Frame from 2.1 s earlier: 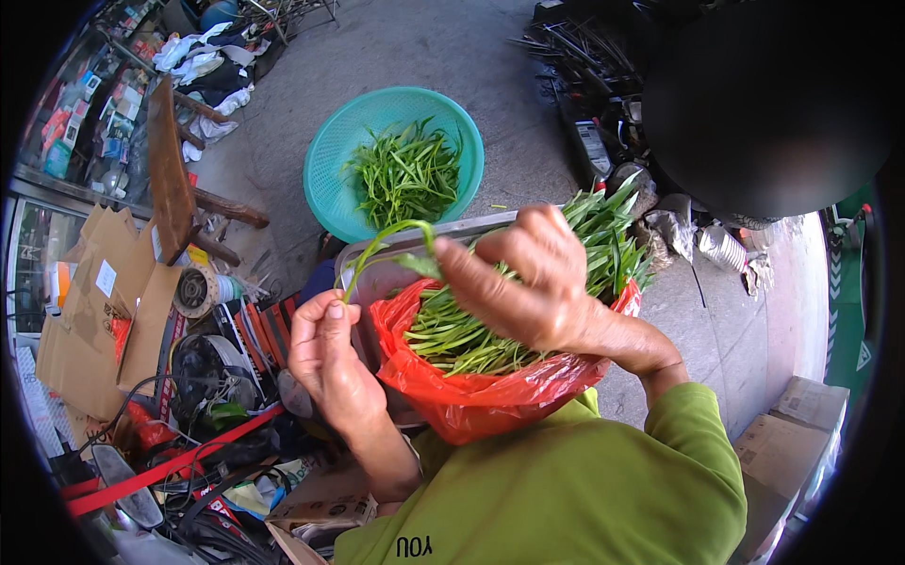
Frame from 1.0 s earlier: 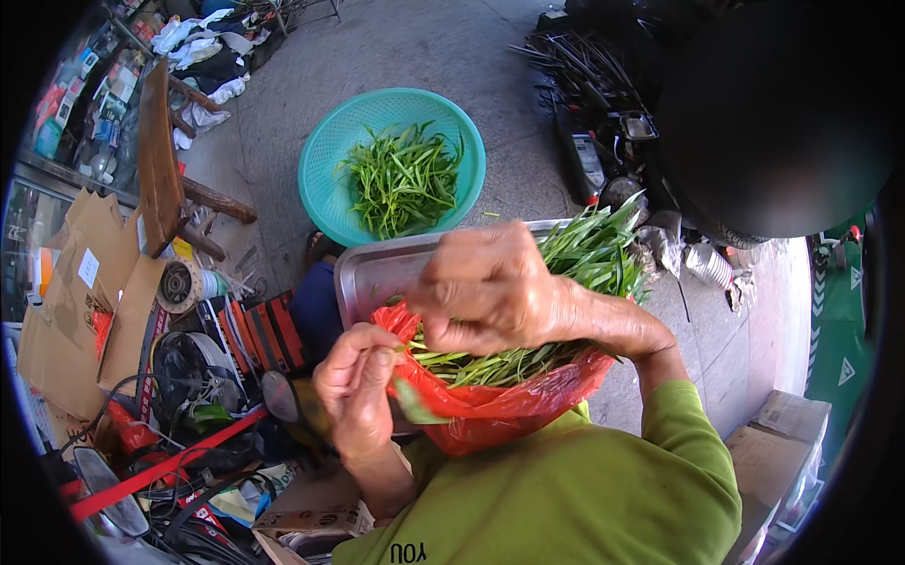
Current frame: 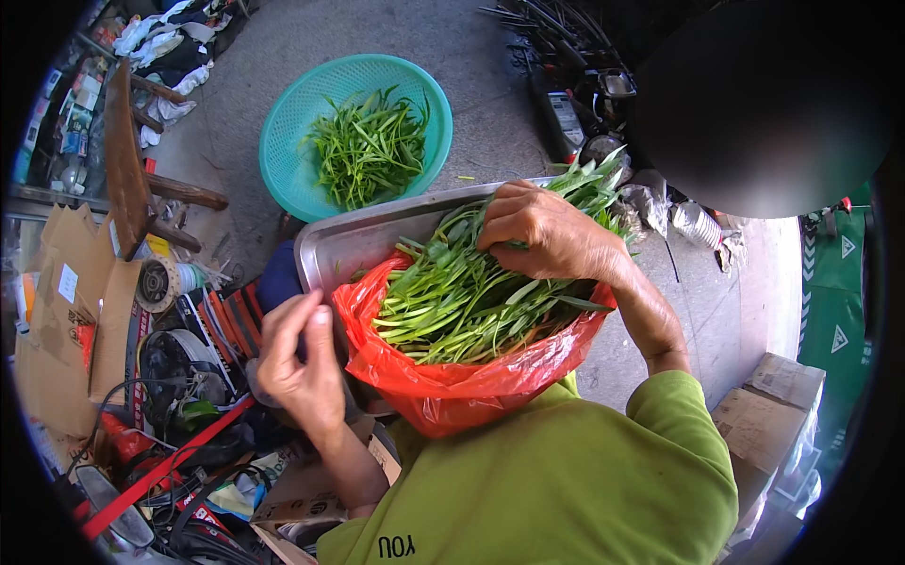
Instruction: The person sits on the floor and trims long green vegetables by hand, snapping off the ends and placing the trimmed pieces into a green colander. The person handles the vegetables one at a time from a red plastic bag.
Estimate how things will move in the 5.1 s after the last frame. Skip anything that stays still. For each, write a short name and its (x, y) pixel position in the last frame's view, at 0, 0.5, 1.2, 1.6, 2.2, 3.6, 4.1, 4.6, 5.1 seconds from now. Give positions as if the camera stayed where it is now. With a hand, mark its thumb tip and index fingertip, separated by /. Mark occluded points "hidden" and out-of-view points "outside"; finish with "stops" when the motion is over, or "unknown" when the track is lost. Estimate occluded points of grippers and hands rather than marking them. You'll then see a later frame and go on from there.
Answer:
water spinach stalk: hidden hidden hidden hidden hidden hidden hidden (453, 257) (485, 153)
left hand: (318, 311)/(313, 292) (402, 287)/(406, 267) (407, 275)/(386, 225) (396, 289)/(318, 230) (288, 291)/(227, 261) (436, 314)/(435, 299) (449, 316)/(448, 297) (386, 295)/(382, 285) (368, 255)/(366, 239)
right hand: (502, 254)/(494, 249) (500, 230)/(485, 215) (448, 286)/(423, 263) (425, 295)/(417, 279) (354, 159)/(349, 151) (470, 297)/(460, 276) (506, 294)/(502, 260) (525, 254)/(524, 187) (580, 206)/(597, 172)

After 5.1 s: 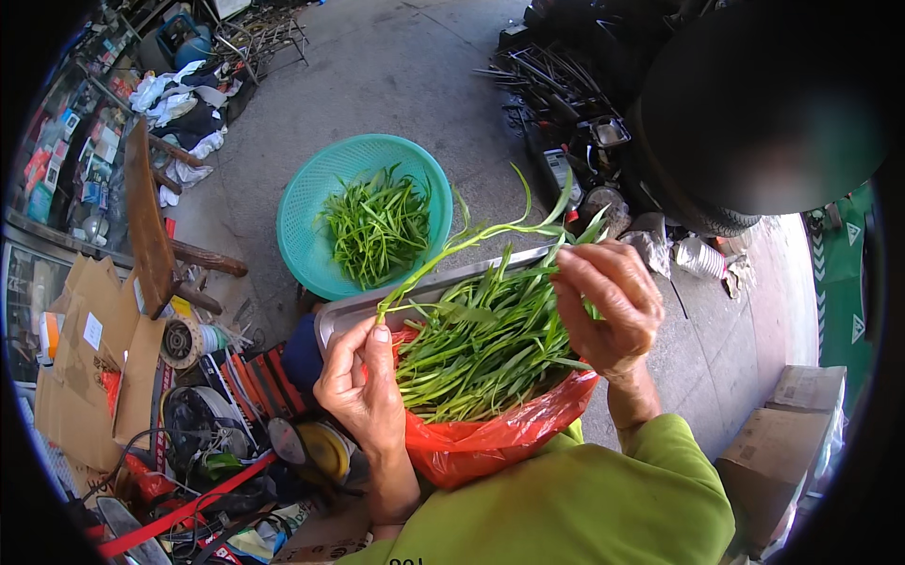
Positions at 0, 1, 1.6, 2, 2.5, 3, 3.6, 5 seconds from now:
water spinach stalk: (474, 237) (462, 280) (474, 298) (511, 273) (490, 245) (411, 185) hidden hidden
left hand: (377, 333)/(374, 319) (392, 352)/(385, 337) (416, 360)/(412, 343) (423, 365)/(419, 352) (311, 382)/(309, 368) (322, 425)/(317, 412) (360, 384)/(356, 371) (355, 378)/(358, 370)
right hand: (557, 281)/(564, 253) (635, 191)/(626, 192) (445, 362)/(437, 343) (438, 358)/(439, 349) (509, 181)/(484, 185) (387, 106)/(370, 114) (441, 290)/(433, 285) (546, 288)/(543, 235)

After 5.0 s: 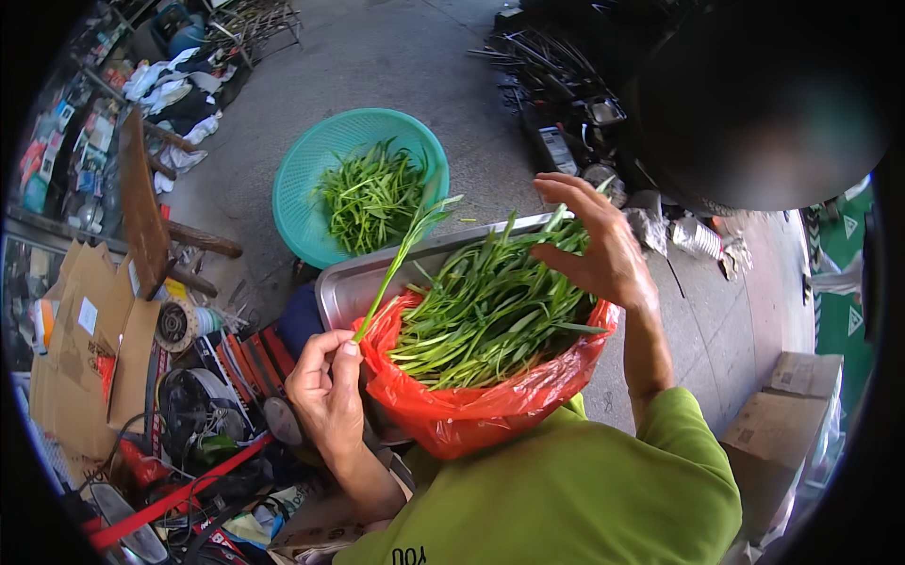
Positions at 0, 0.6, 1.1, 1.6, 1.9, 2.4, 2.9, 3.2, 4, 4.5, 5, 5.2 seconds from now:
water spinach stalk: (403, 254) (440, 235) (311, 180) hidden hidden hidden hidden hidden hidden hidden hidden hidden
water spinach stalk: hidden hidden hidden hidden hidden (433, 291) (402, 261) (417, 290) (440, 274) (442, 313) hidden hidden
left hand: (349, 345)/(353, 337) (384, 348)/(384, 336) (296, 390)/(293, 380) (335, 411)/(326, 401) (316, 344)/(310, 332) (366, 345)/(362, 333) (328, 353)/(333, 348) (366, 349)/(374, 344) (385, 326)/(389, 331) (381, 346)/(391, 345) (309, 410)/(294, 396) (296, 395)/(286, 384)
right hand: (540, 247)/(534, 193) (426, 335)/(404, 325) (353, 225)/(339, 225) (417, 247)/(413, 248) (466, 268)/(456, 266) (501, 264)/(501, 255) (506, 256)/(495, 231) (471, 285)/(451, 258) (426, 332)/(398, 308) (413, 319)/(404, 313) (334, 192)/(335, 177) (418, 262)/(429, 259)

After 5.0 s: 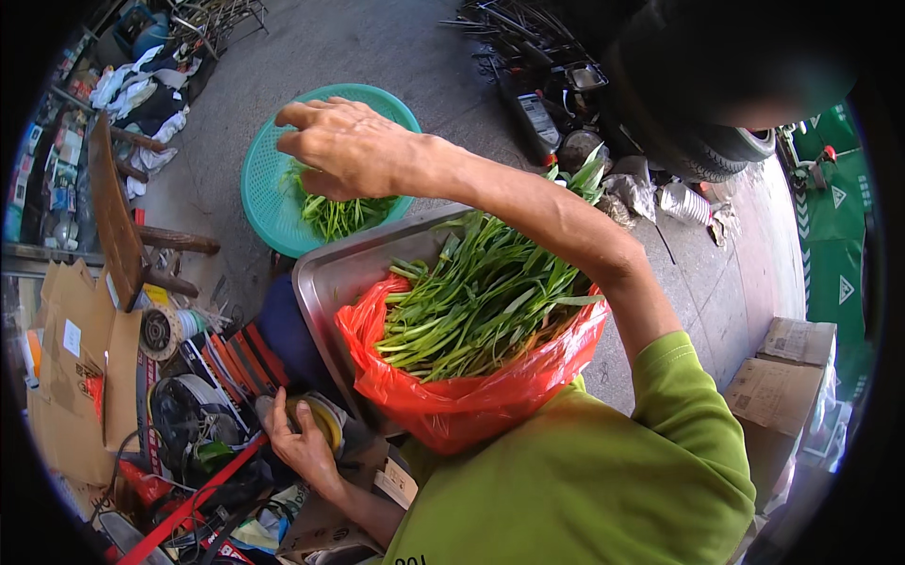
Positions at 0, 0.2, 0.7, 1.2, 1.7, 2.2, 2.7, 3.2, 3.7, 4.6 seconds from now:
water spinach stalk: hidden hidden hidden hidden (442, 267) (371, 225) (438, 265) (416, 283) hidden hidden
left hand: (298, 406)/(281, 392) (282, 393)/(271, 382) (406, 314)/(399, 299) (422, 310)/(417, 300) (405, 314)/(410, 318) (361, 288)/(378, 288) (426, 312)/(434, 311) (400, 348)/(413, 326) (328, 224)/(319, 213) (415, 264)/(422, 258)
right hand: (304, 172)/(304, 155) (401, 242)/(412, 239) (471, 268)/(459, 264) (463, 270)/(455, 260) (529, 225)/(521, 211) (657, 238)/(657, 218) (479, 338)/(463, 321) (521, 245)/(510, 247) (662, 244)/(664, 236) (519, 283)/(521, 273)

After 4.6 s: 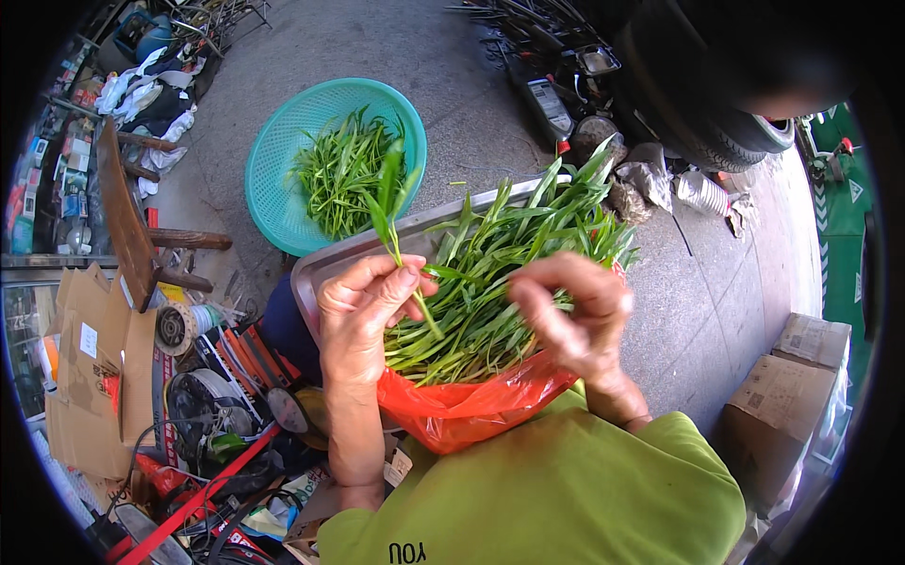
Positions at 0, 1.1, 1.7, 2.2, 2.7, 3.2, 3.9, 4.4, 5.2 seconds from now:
water spinach stalk: (392, 237) (408, 241) (463, 272) (375, 238) (329, 250) (243, 189) hidden hidden hidden
water spinach stalk: hidden hidden hidden (407, 266) (377, 251) (255, 198) hidden hidden hidden
left hand: (407, 271)/(416, 263) (396, 290)/(390, 280) (449, 296)/(437, 281) (393, 265)/(402, 239) (380, 266)/(385, 253) (257, 223)/(264, 197) (410, 316)/(413, 293) (394, 297)/(394, 286) (439, 337)/(439, 330)
right hand: (512, 293)/(516, 281) (651, 266)/(650, 258) (632, 273)/(641, 282) (478, 318)/(486, 311) (463, 338)/(458, 331) (634, 257)/(627, 252) (631, 286)/(632, 290) (485, 331)/(496, 319) (461, 337)/(463, 315)

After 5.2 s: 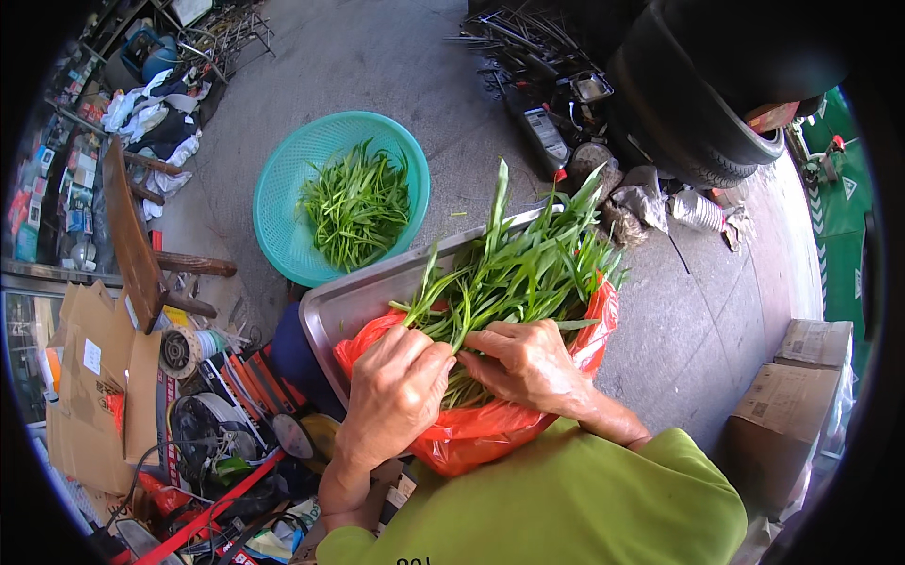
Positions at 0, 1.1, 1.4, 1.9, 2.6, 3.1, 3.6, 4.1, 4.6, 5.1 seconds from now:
water spinach stalk: hidden (459, 366) (411, 424) (368, 289) (378, 325) (263, 203) hidden hidden hidden hidden
water spinach stalk: hidden hidden hidden (474, 327) (472, 331) (472, 334) (493, 325) (359, 266) (341, 273) (251, 240)
left hand: (445, 361)/(445, 354) (391, 377)/(394, 373) (288, 454)/(293, 447) (392, 364)/(393, 324) (462, 362)/(462, 338) (308, 246)/(296, 231) (415, 346)/(421, 338) (376, 294)/(382, 271) (405, 310)/(423, 299) (303, 254)/(316, 254)
right hand: (466, 361)/(468, 340) (512, 409)/(482, 351) (517, 358)/(508, 335) (480, 360)/(477, 319) (495, 347)/(489, 341) (663, 254)/(652, 251) (570, 289)/(576, 288) (538, 275)/(538, 255) (474, 319)/(469, 312) (640, 227)/(626, 228)

